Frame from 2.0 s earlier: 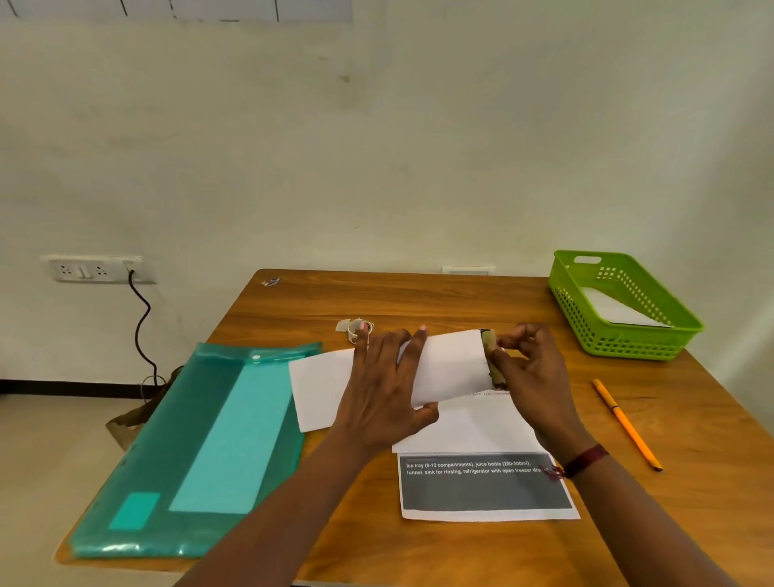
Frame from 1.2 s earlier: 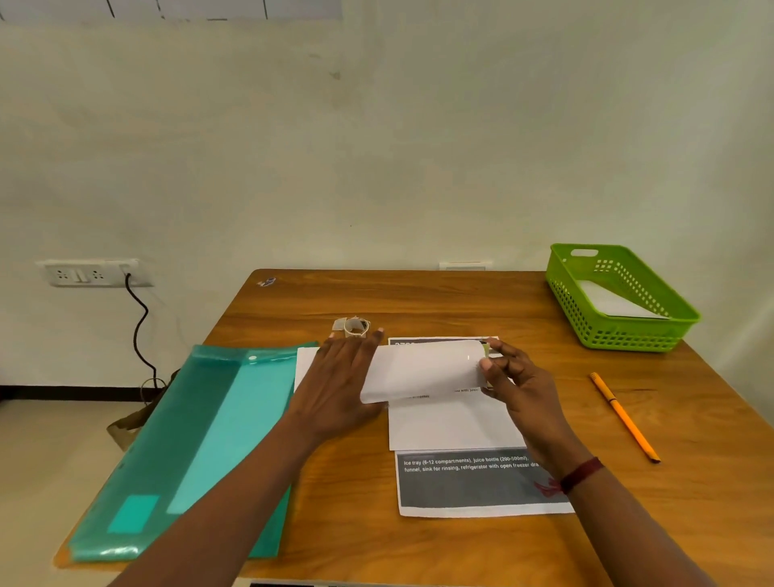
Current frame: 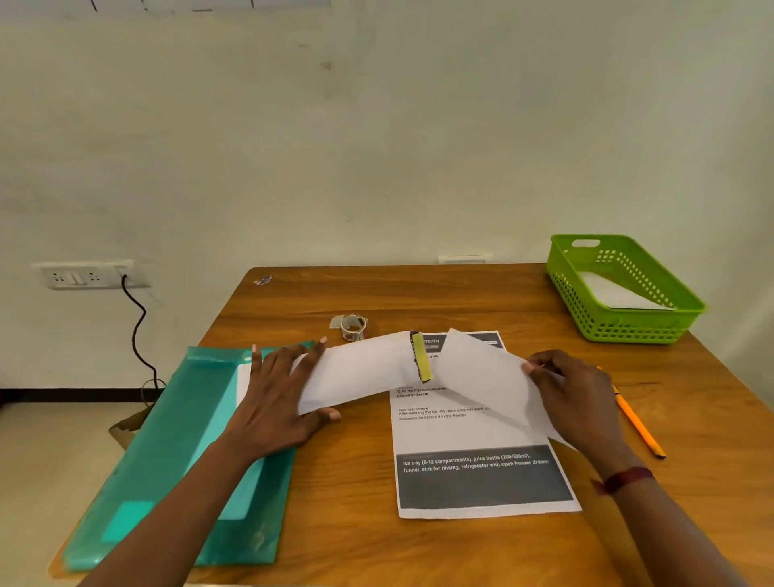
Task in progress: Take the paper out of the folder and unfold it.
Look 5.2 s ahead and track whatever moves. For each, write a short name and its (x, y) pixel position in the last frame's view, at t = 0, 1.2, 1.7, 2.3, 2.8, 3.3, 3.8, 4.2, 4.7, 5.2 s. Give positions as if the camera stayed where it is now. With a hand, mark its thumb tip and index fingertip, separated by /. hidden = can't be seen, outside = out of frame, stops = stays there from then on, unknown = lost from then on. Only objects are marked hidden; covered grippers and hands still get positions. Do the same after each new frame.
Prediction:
white envelope: (334, 375) (345, 388) (361, 388) (384, 375) (439, 375) (444, 368) (446, 358) (448, 330) (432, 347) (431, 343)
folded white paper: (503, 385) (498, 388) (473, 375) (507, 351) (557, 354) (565, 346) hidden hidden hidden hidden
left hand: (339, 412)/(322, 342) (356, 427)/(327, 342) (376, 421)/(347, 346) (398, 405)/(369, 336) (453, 405)/(418, 335) (459, 402)/(421, 336) (465, 392)/(422, 328) (464, 342)/(413, 302) (424, 270)/(426, 260) (414, 253)/(424, 263)
right hand: (528, 368)/(528, 365) (507, 358)/(501, 357) (495, 337)/(498, 323) (532, 360)/(539, 350) (553, 348)/(524, 348) (548, 355)/(532, 345) (519, 342)/(519, 330) (499, 280)/(514, 240) (463, 269)/(461, 249) (468, 260)/(469, 240)

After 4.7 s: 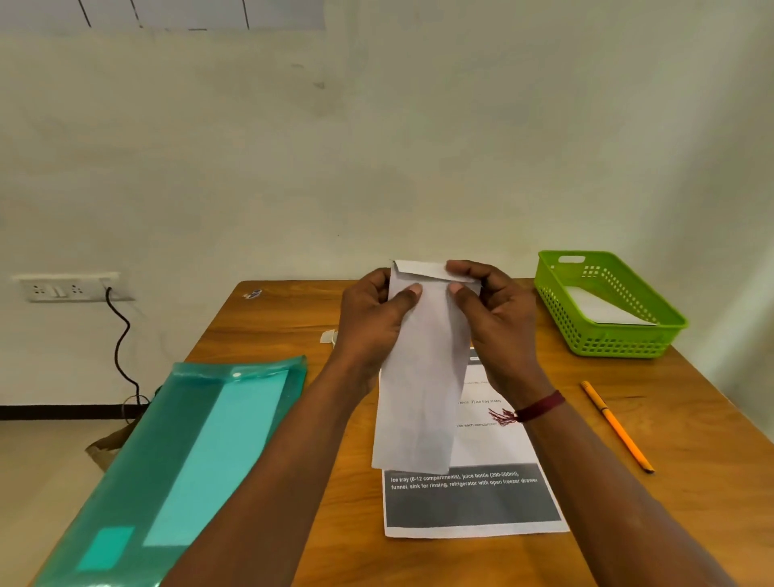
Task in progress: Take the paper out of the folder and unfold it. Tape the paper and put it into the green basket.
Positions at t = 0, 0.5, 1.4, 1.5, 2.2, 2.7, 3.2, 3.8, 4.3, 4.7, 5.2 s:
white envelope: (424, 363) (422, 360) (431, 345) (441, 346) (451, 386) (426, 412) stops
left hand: (416, 287)/(418, 277) (406, 270)/(416, 280) (385, 287)/(385, 276) (388, 297)/(388, 287) (361, 373)/(372, 368) (354, 398)/(340, 382) (379, 399)/(378, 378) (407, 420)/(402, 377) (402, 411)/(390, 377) (402, 409)/(392, 379) (360, 348)/(355, 342)
right hand: (454, 285)/(453, 267) (459, 278)/(461, 258) (452, 367)/(452, 351) (466, 367)/(463, 354) (472, 405)/(452, 381) (422, 439)/(422, 403) (420, 416)/(421, 393) (412, 416)/(421, 382) (448, 413)/(468, 376) (453, 411)/(466, 381) (466, 425)/(473, 409)

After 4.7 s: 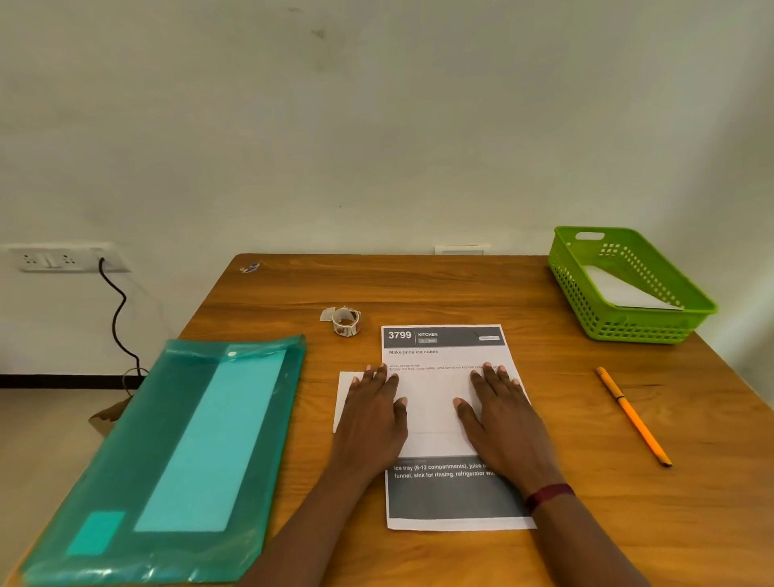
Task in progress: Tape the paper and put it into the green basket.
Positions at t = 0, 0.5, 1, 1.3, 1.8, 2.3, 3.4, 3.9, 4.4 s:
small tape roll: (346, 321) (346, 321) (348, 311) (350, 306) (400, 345) (420, 378) (423, 382) (413, 374) (355, 334)
left hand: (405, 394)/(395, 362) (362, 329)/(357, 322) (370, 308)/(353, 323) (359, 306)/(349, 318) (398, 356)/(395, 349) (417, 393)/(414, 373) (425, 390)/(423, 378) (414, 381)/(413, 370) (357, 338)/(353, 323)
right hand: (460, 398)/(473, 365) (473, 411)/(480, 394) (476, 406)/(481, 392) (475, 404)/(479, 391) (437, 391)/(441, 373) (451, 381)/(450, 358) (442, 394)/(443, 390) (454, 385)/(454, 380) (437, 399)/(439, 391)

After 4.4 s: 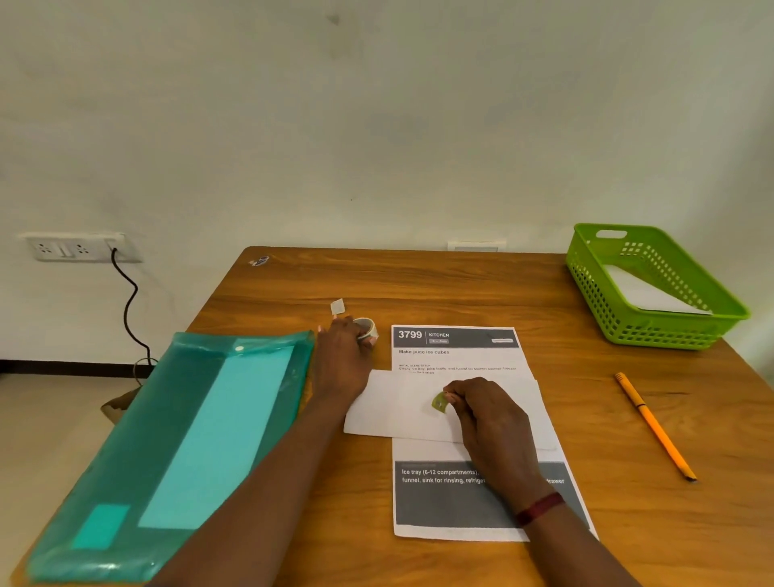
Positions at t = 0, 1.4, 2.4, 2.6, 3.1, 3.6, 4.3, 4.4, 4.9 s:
small green piece of tape: (440, 401) (537, 386) (532, 388) (530, 389) (532, 390) stops
left hand: (366, 336)/(362, 320) (510, 415)/(503, 384) (535, 415)/(527, 382) (533, 417)/(526, 386) (530, 418)/(530, 388) (534, 419)/(532, 389) (513, 408)/(520, 383) (494, 398)/(503, 373) (397, 381)/(384, 363)
right hand: (448, 401)/(450, 393) (549, 379)/(540, 380) (538, 380)/(524, 374) (536, 380)/(523, 374) (536, 379)/(522, 372) (542, 392)/(530, 382) (550, 401)/(545, 400) (555, 401)/(552, 402) (423, 458)/(429, 433)

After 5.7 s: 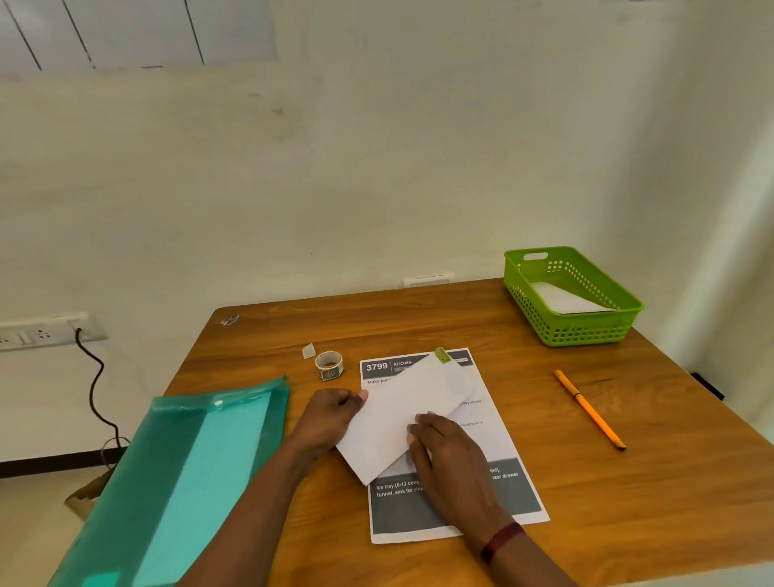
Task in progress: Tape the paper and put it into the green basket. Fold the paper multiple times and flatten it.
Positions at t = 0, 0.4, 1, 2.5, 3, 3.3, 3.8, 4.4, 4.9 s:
white envelope: (403, 411) (406, 401) (481, 340) (562, 292) (566, 298) stops
small green piece of tape: (443, 355) (405, 342) (455, 284) hidden hidden hidden hidden hidden hidden
printed instruction sheet: (460, 424) (460, 424) (460, 424) (460, 424) (460, 424) (460, 424) (460, 424) (409, 436) (426, 432)
left hand: (365, 391)/(367, 412) (367, 392)/(379, 402) (465, 353)/(456, 345) (570, 304)/(546, 292) (547, 301)/(527, 273) (492, 323)/(477, 287) (405, 396)/(391, 353) (398, 397)/(390, 363) (405, 385)/(394, 345)
right hand: (409, 447)/(410, 431) (425, 413)/(430, 414) (514, 352)/(511, 345) (599, 288)/(609, 309) (550, 295)/(555, 277) (502, 318)/(506, 292) (428, 389)/(436, 357) (403, 422)/(413, 385) (441, 394)/(442, 351)

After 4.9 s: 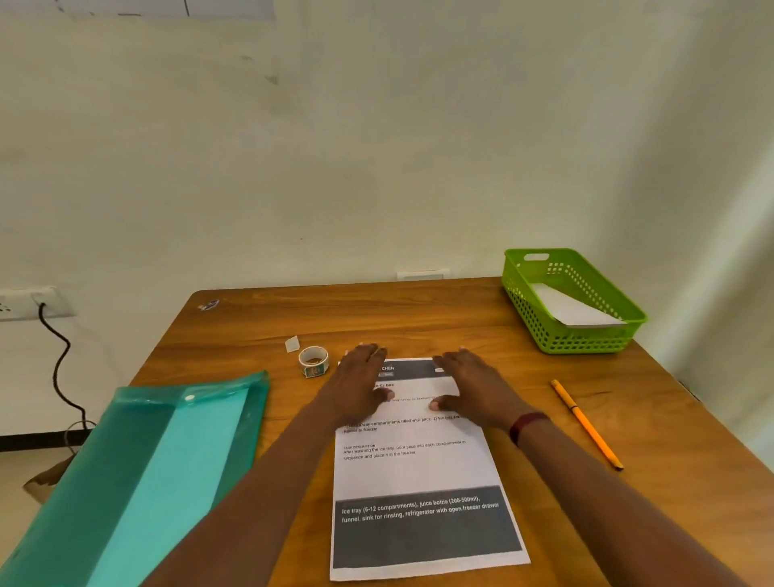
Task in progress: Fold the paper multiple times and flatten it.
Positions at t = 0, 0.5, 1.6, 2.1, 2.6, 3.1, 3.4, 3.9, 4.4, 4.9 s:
printed instruction sheet: (417, 450) (414, 449) (419, 474) (417, 477) (417, 475) (419, 472) (419, 471) (420, 465) (418, 475) (408, 444)
left hand: (394, 388)/(384, 343) (387, 408)/(381, 340) (378, 412)/(389, 392) (397, 432)/(394, 393) (388, 422)/(369, 383) (391, 423)/(374, 387) (393, 430)/(374, 376) (393, 434)/(374, 383) (378, 413)/(368, 395) (357, 410)/(362, 405)
right hand: (431, 400)/(436, 354) (446, 410)/(423, 344) (447, 421)/(437, 396) (406, 442)/(418, 391) (429, 434)/(442, 385) (430, 422)/(439, 388) (430, 428)/(434, 381) (429, 427)/(437, 379) (453, 405)/(451, 399) (454, 412)/(444, 406)

